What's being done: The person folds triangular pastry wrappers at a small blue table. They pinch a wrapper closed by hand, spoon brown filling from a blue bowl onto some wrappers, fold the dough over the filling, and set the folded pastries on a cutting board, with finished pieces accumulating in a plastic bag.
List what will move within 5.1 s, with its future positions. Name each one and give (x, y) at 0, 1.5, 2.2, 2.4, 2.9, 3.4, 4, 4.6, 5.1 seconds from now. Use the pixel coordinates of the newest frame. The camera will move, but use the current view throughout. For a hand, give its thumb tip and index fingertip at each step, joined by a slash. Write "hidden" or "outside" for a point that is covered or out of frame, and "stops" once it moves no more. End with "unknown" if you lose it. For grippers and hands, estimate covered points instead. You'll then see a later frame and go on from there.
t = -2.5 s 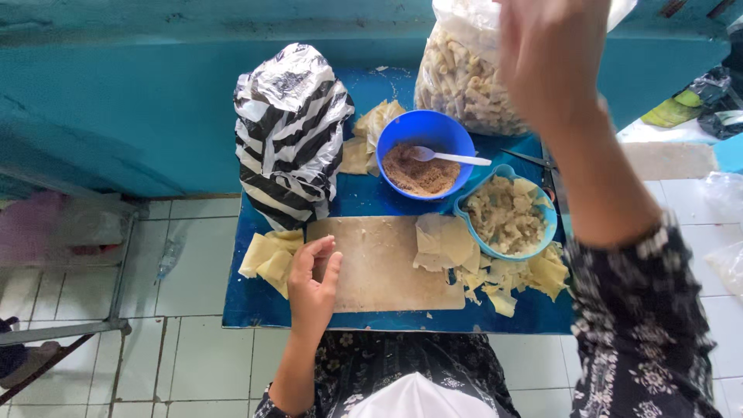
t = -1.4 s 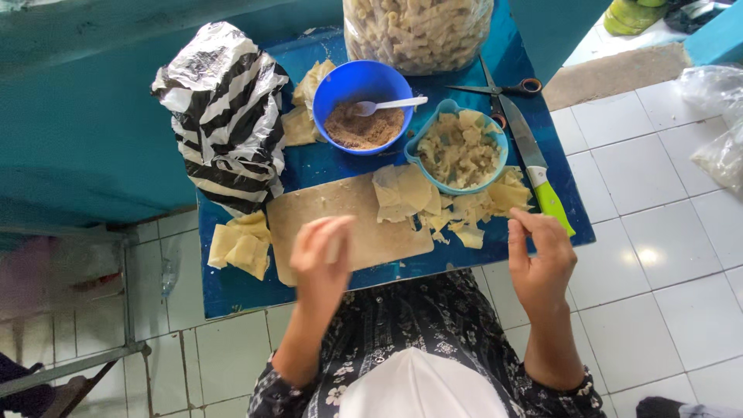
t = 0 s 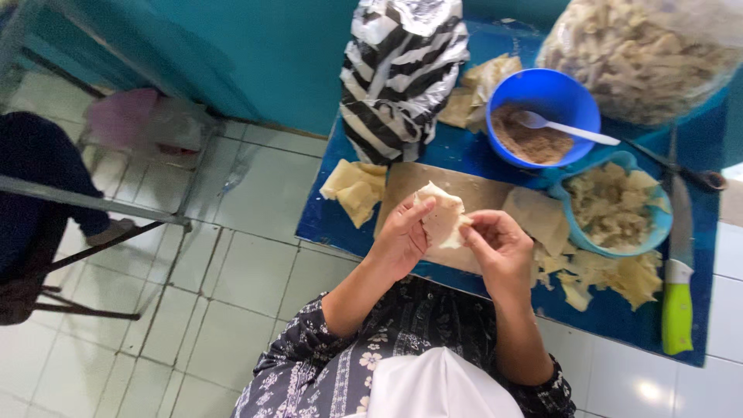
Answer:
thin pale pastry wrapper: (441, 216) (471, 233) (437, 207) (434, 196) stops
fan-shaped pale pastry wrapper: hidden hidden hidden (535, 218) (535, 218) (518, 218) (505, 252) (549, 227) (539, 223)
left hand: (428, 202)/(439, 196) (458, 251)/(480, 229) (425, 208)/(425, 201) (425, 196)/(420, 193) (479, 216)/(469, 203) (501, 212)/(503, 204) (474, 247)/(481, 241) (521, 240)/(528, 220) (486, 212)/(496, 205)
right hand: (465, 227)/(469, 217) (480, 270)/(487, 241) (453, 205)/(454, 199) (453, 199)/(459, 182) (537, 243)/(545, 241) (584, 281)/(591, 281) (528, 241)/(524, 234) (573, 299)/(589, 285) (535, 249)/(542, 225)

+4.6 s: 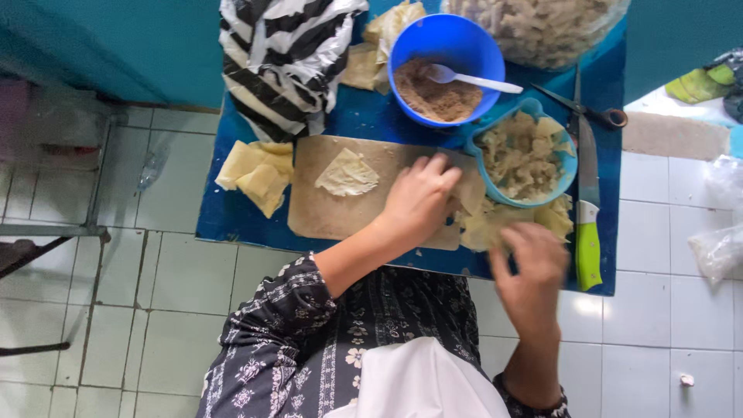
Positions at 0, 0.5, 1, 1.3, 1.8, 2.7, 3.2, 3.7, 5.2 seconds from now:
thin pale pastry wrapper: hidden (432, 182) (366, 218) (344, 187) (350, 185) stops
fan-shaped pale pastry wrapper: (467, 186) (452, 184) (432, 182) (432, 182) (432, 182) (432, 182) (424, 208) (512, 239) (390, 292)
rounded pale pastry wrapper: hidden hidden (509, 226) (509, 226) (492, 231) (464, 238) (376, 268) hidden (506, 226)
left hand: (451, 200)/(454, 179) (412, 177)/(422, 167) (360, 218)/(360, 211) (355, 200)/(348, 183) (361, 210)/(356, 200) (405, 247)/(416, 235) (373, 265)/(379, 257) (462, 211)/(473, 189) (401, 274)/(389, 268)
right hand: (502, 250)/(515, 235) (461, 208)/(466, 183) (395, 205)/(396, 201) (379, 181)/(378, 171) (461, 196)/(464, 190) (464, 245)/(474, 237) (436, 226)/(439, 213) (532, 234)/(537, 228) (432, 273)/(442, 264)

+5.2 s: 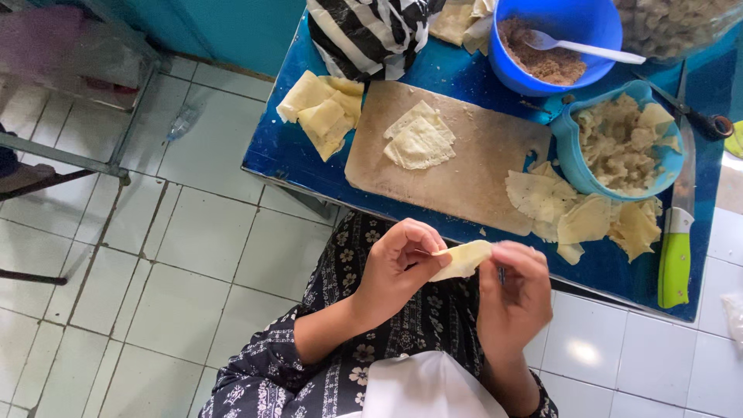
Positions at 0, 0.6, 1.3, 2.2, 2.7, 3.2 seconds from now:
fan-shaped pale pastry wrapper: (461, 259) (455, 246) (433, 244) (455, 242) (442, 247) (442, 249)
left hand: (445, 260)/(433, 250) (437, 265)/(442, 256) (441, 270)/(437, 260) (436, 278)/(437, 270) stops
right hand: (480, 265)/(494, 255) (452, 264)/(460, 254) (450, 272)/(456, 262) (446, 278)/(454, 269) (439, 285)/(449, 274) (446, 285)/(449, 275)

